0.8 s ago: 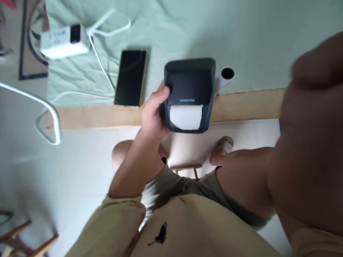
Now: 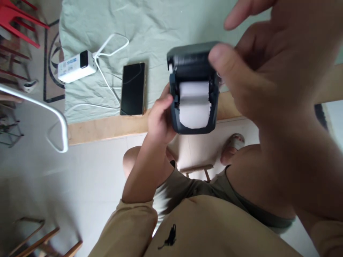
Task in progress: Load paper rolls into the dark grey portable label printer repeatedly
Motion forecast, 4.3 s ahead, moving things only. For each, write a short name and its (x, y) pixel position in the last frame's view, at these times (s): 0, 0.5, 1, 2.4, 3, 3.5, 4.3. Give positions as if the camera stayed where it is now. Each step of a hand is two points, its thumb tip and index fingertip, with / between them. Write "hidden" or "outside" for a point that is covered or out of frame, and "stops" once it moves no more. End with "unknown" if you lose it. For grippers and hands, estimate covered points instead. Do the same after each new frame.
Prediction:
dark grey portable label printer: (193, 96) (194, 97) (191, 94) (192, 92) (194, 98) (189, 93) (187, 95)
thick white paper roll with narrow core: (194, 93) (196, 95) (321, 3) (257, 35) (259, 51) stops
thin white paper roll with wide black core: (221, 78) (221, 78) (221, 78) hidden (201, 77) (190, 95) hidden
left hand: (170, 92)/(182, 89) (183, 97)/(188, 85) (173, 93)/(180, 83) (170, 90)/(182, 81) (180, 92)/(183, 80) (175, 90)/(181, 83) (175, 96)/(174, 82)
right hand: (217, 55)/(216, 42) (201, 97)/(200, 92) outside (249, 56)/(265, 9) (208, 82)/(198, 70) (195, 99)/(194, 105) (199, 94)/(193, 64)

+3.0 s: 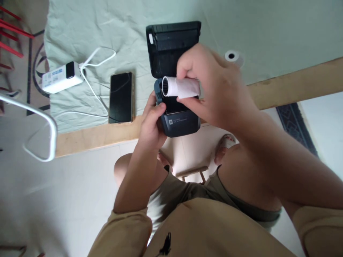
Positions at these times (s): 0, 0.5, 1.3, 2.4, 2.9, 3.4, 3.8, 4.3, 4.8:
dark grey portable label printer: (178, 106) (172, 101) (170, 103) (171, 106) (177, 89) (169, 94) (177, 93) (177, 96) (164, 88)
thin white paper roll with wide black core: (181, 87) (172, 103) hidden hidden hidden hidden (178, 91) (181, 93) (222, 47)
left hand: (163, 101)/(166, 89) (158, 99)/(164, 92) (158, 105)/(158, 92) (163, 103)/(165, 95) (149, 81)/(165, 81) (145, 91)/(154, 99) (158, 86)/(170, 85) (167, 89)/(170, 84) (139, 82)/(158, 80)
right hand: (187, 92)/(177, 81) (176, 107)/(177, 112) (180, 102)/(173, 76) (174, 110)/(174, 76) (182, 86)/(183, 56) (178, 95)/(173, 57) (208, 28)/(220, 40) (183, 96)/(179, 90) (208, 54)/(210, 44)

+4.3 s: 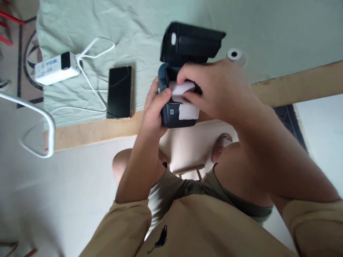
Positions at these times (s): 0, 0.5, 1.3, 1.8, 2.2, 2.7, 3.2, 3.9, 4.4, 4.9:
dark grey portable label printer: (178, 93) (166, 84) (164, 86) (168, 86) (173, 91) (168, 85) (176, 89) (173, 87) (171, 92) (173, 92)
thick white paper roll with narrow core: (236, 58) (236, 58) (236, 58) (244, 33) (177, 76) (166, 92) (177, 95) hidden hidden hidden
thin white paper roll with wide black core: (182, 90) (225, 44) (197, 70) stops
left hand: (169, 85)/(172, 80) (139, 77)/(160, 76) (140, 77)/(162, 79) (145, 79)/(161, 79) (158, 83)/(161, 74) (153, 86)/(152, 72) (173, 101)/(163, 67) (174, 101)/(152, 61) (166, 88)/(161, 74) (151, 87)/(158, 83)
right hand: (184, 94)/(180, 87) (211, 51)/(213, 41) (220, 63)/(230, 38) (242, 49)/outside (183, 81)/(162, 71) (169, 100)/(167, 103) (192, 45)/(180, 17) (183, 87)/(177, 85) (181, 89)/(169, 72) (185, 91)/(171, 65)

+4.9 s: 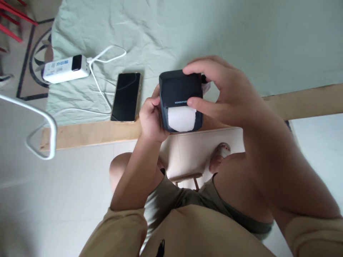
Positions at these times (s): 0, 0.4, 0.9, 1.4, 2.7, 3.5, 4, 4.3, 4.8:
dark grey portable label printer: (181, 100) (181, 100) (184, 95) (187, 98) (176, 95) (187, 102) (183, 99) (186, 99) (181, 100)
thick white paper roll with narrow core: hidden hidden (184, 96) (190, 102) (239, 73) stops
thin white paper roll with wide black core: (205, 84) (205, 84) (205, 84) hidden (206, 79) (193, 88) (184, 101) (187, 101) hidden
left hand: (160, 93)/(167, 91) (159, 94)/(164, 97) (163, 92)/(173, 76) (168, 95)/(177, 80) (151, 91)/(164, 93) (170, 92)/(176, 80) (178, 100)/(170, 80) (185, 106)/(176, 80) (174, 96)/(171, 82)
right hand: (193, 99)/(182, 75) (192, 103)/(181, 76) (217, 63)/(220, 59) (200, 104)/(188, 89) (207, 87)/(212, 58) (201, 96)/(181, 66) (187, 111)/(185, 111) (211, 70)/(211, 37) (197, 94)/(193, 68)

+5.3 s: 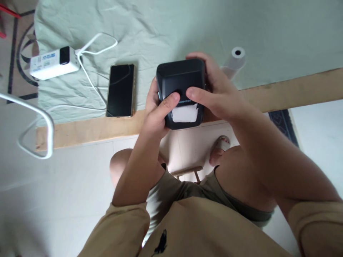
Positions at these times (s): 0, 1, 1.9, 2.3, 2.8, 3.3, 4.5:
thick white paper roll with narrow core: (234, 62) (234, 62) (234, 62) (234, 62) (234, 62) (234, 62) (249, 46)
thin white paper roll with wide black core: hidden hidden (182, 95) (190, 88) (206, 68) (307, 17) hidden
left hand: (177, 92)/(173, 82) (161, 86)/(172, 82) (153, 80)/(169, 89) (175, 88)/(180, 75) (174, 90)/(179, 77) stops
right hand: (185, 93)/(184, 60) (188, 85)/(187, 58) (191, 82)/(196, 39) (199, 74)/(195, 69) (217, 73)/(215, 45) (276, 43)/(292, 21) (244, 45)/(238, 33)

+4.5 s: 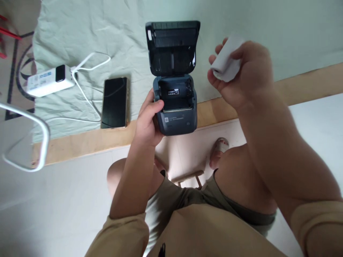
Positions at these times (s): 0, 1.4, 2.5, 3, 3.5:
dark grey portable label printer: (175, 100) (176, 100) (178, 102) (179, 103) (185, 101)
thick white paper roll with narrow core: (227, 59) (178, 104) (183, 118) hidden hidden
left hand: (161, 100)/(168, 88) (174, 107)/(161, 81) (181, 119)/(159, 75) (182, 121)/(158, 72) (158, 100)/(148, 82)
right hand: (226, 56)/(220, 46) (183, 112)/(182, 106) (191, 85)/(188, 67) (181, 110)/(181, 68) (186, 107)/(189, 70)

